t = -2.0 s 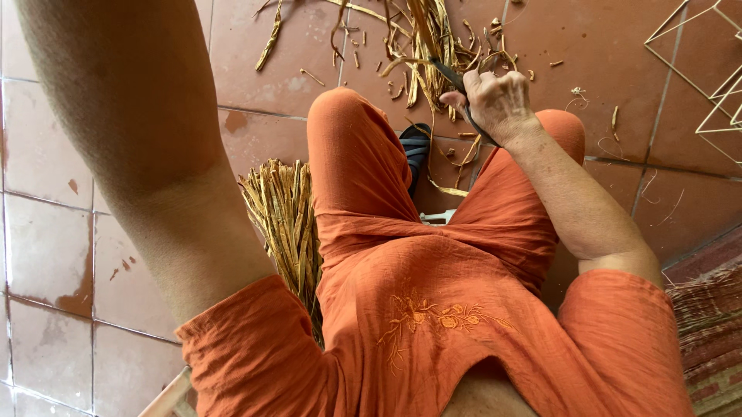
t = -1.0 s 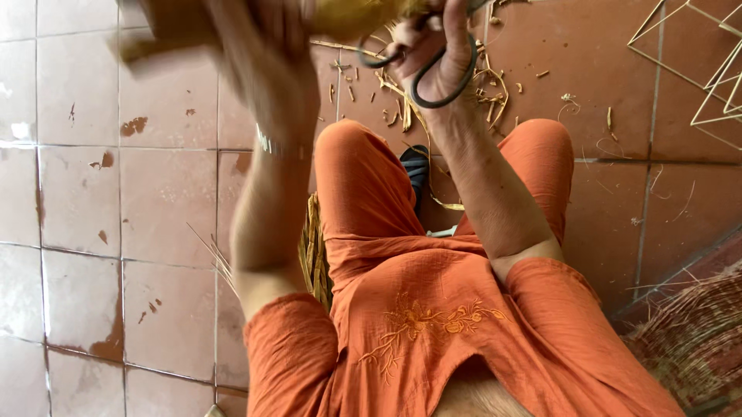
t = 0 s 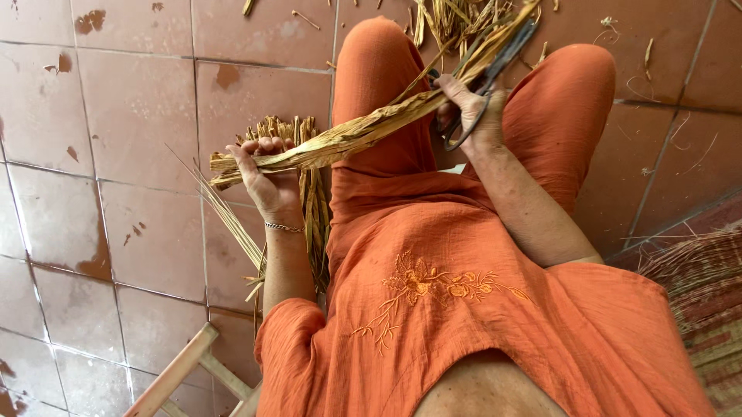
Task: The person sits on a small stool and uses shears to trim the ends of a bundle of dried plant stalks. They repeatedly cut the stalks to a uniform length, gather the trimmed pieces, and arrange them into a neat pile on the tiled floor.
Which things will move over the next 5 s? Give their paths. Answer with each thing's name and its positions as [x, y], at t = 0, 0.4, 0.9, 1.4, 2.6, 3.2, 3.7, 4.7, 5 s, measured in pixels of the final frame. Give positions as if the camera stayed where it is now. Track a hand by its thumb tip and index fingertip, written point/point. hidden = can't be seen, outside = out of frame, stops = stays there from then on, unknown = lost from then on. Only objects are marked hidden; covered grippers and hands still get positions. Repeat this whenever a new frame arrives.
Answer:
black metal shears: [487, 79] [459, 51] [488, 29] [482, 56] [533, 25] [537, 14] [545, 10] [490, 28] [498, 18]
slim bundle of dried stalks: [365, 130] [366, 129] [415, 55] [445, 43] [397, 45] [383, 40] [385, 39] [360, 38] [363, 30]
left hand: [227, 151]/[253, 150] [233, 157]/[259, 161] [323, 180]/[328, 183] [435, 58]/[427, 6] [394, 49]/[398, 30] [367, 49]/[373, 33] [365, 43]/[371, 32] [355, 29]/[364, 25] [361, 27]/[369, 22]
right hand: [449, 75]/[454, 77] [425, 47]/[438, 50] [425, 28]/[430, 24] [427, 55]/[442, 32] [533, 24]/[496, 42] outside/[501, 10] outside/[525, 22] [526, 3]/[463, 52] outside/[462, 34]

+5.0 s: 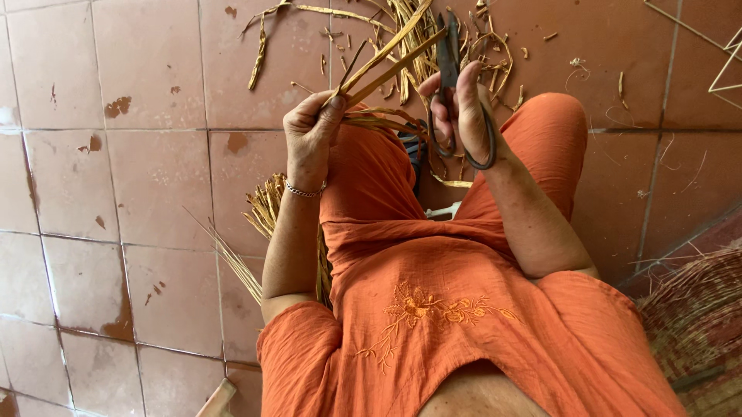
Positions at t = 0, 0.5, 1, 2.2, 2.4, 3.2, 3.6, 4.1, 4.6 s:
black metal shears: [452, 86] [494, 69] [425, 155] [438, 121] [440, 116] [424, 135] [422, 132] [438, 114] [475, 128]
slim bundle of dried stalks: [341, 104] [311, 98] [297, 93] [318, 101] [314, 100] [302, 103] [314, 111] [310, 115] [289, 98]
left hand: [339, 102]/[346, 97] [304, 88]/[315, 92] [279, 70]/[293, 68] [308, 82]/[318, 73] [299, 81]/[309, 73] [284, 86]/[292, 77] [300, 95]/[308, 87] [294, 100]/[299, 92] [261, 82]/[266, 76]
right hand: [479, 70]/[427, 99] [529, 55]/[465, 85] [442, 141]/[406, 169] [439, 118]/[424, 122] [455, 112]/[427, 132] [454, 116]/[404, 159] [458, 109]/[400, 159] [459, 104]/[417, 126] [502, 118]/[449, 141]

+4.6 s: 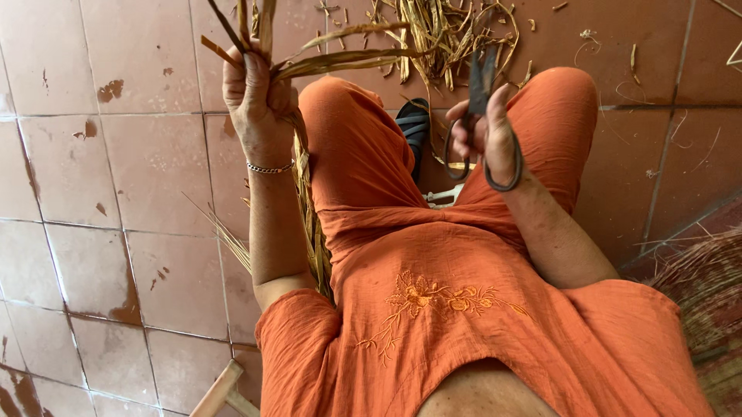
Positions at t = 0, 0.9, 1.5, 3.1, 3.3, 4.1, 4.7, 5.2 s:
black metal shears: [479, 107] [480, 90] [520, 73] [582, 33] [571, 22] [576, 32] [553, 20] [553, 20]
slim bundle of dried stalks: [279, 76] [251, 82] hidden hidden hidden hidden hidden hidden
few loose dried stalks: hidden hidden hidden hidden hidden hidden [406, 52] [407, 36]
long thin dried stalk: hidden hidden hidden [508, 70] [508, 70] [508, 70] [521, 1] outside
left hand: [248, 59]/[254, 53] [243, 67]/[221, 38] [144, 237]/[143, 225] [407, 88]/[412, 81] [401, 72]/[413, 57] outside [397, 30]/[410, 18] outside
right hand: [507, 94]/[451, 120] [512, 62]/[465, 95] [561, 41]/[517, 67] [566, 55]/[581, 28] [566, 46]/[574, 24] [543, 58]/[550, 38] [526, 21]/[533, 15] outside

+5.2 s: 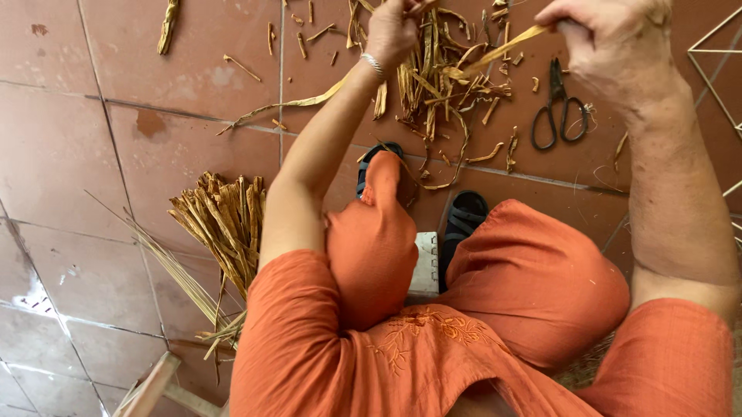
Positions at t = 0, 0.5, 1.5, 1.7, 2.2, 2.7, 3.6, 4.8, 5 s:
thick bundle of dried stalks: [427, 60] [427, 60] [427, 60] [404, 14] [438, 23] [431, 41] [432, 78] [443, 228] [529, 289]
few loose dried stalks: [385, 64] [355, 91] [305, 92] [303, 89] [308, 69] [373, 37] [429, 90] hidden hidden
long thin dried stalk: [504, 49] [418, 51] hidden hidden hidden hidden hidden hidden hidden
left hand: [412, 16]/[425, 7] [366, 69]/[401, 97] [304, 60]/[313, 57] [307, 69]/[314, 67] [329, 71]/[330, 64] [391, 49]/[390, 47] [415, 88]/[432, 35] [450, 142]/[422, 105] [482, 223]/[465, 143]
right hand: [563, 26]/[547, 27] [475, 43]/[456, 47] [399, 44]/outside [381, 64]/[439, 9] [444, 51]/[445, 22] [438, 78]/[436, 35] [427, 96]/[419, 54] [439, 320]/[447, 161] [529, 349]/[540, 173]

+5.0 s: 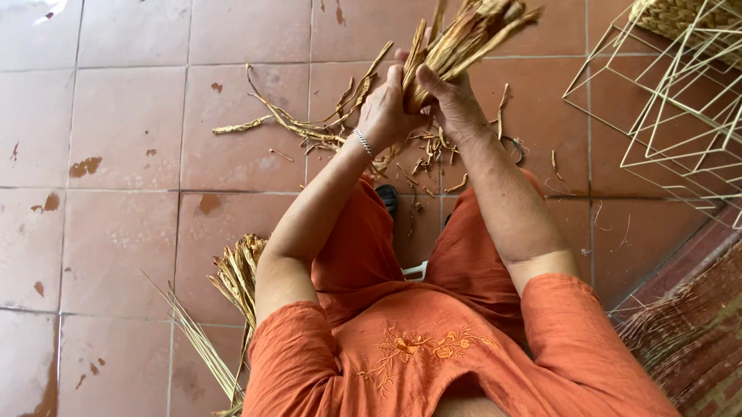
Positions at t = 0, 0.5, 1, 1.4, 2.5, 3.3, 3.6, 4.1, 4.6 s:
thick bundle of dried stalks: [431, 72] [440, 74] [436, 77] [429, 74] [430, 82] [449, 87] [421, 78] [420, 86] [418, 90]
left hand: [427, 118]/[402, 71] [376, 51]/[388, 53] [413, 94]/[402, 90] [415, 60]/[400, 35] [388, 56]/[403, 50] [354, 38]/[364, 47] [404, 51]/[407, 61] [405, 52]/[411, 54] [384, 46]/[398, 41]
right hand: [431, 74]/[424, 42] [439, 58]/[425, 54] [418, 73]/[420, 67] [419, 75]/[408, 79] [439, 62]/[430, 66] [460, 54]/[458, 53] [420, 84]/[415, 76] [422, 77]/[418, 74] [428, 78]/[430, 75]

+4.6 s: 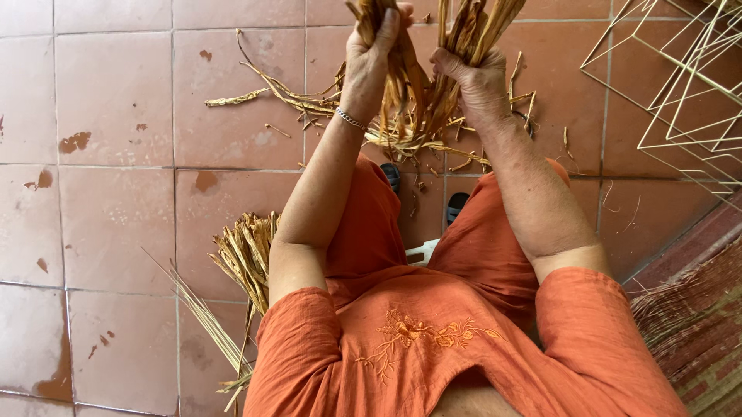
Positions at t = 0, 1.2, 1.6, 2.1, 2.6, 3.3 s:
thick bundle of dried stalks: [427, 70] [419, 77] [417, 77] [411, 79] [425, 82] [415, 65]
left hand: [389, 17]/[405, 11] [431, 53]/[421, 61] [420, 32]/[424, 29] [420, 44]/[424, 45] [443, 57]/[444, 42] [417, 36]/[421, 28]
right hand: [439, 57]/[440, 52] [433, 69]/[433, 66] [437, 68]/[438, 60] [441, 59]/[430, 59] [469, 38]/[452, 13] [418, 85]/[405, 68]

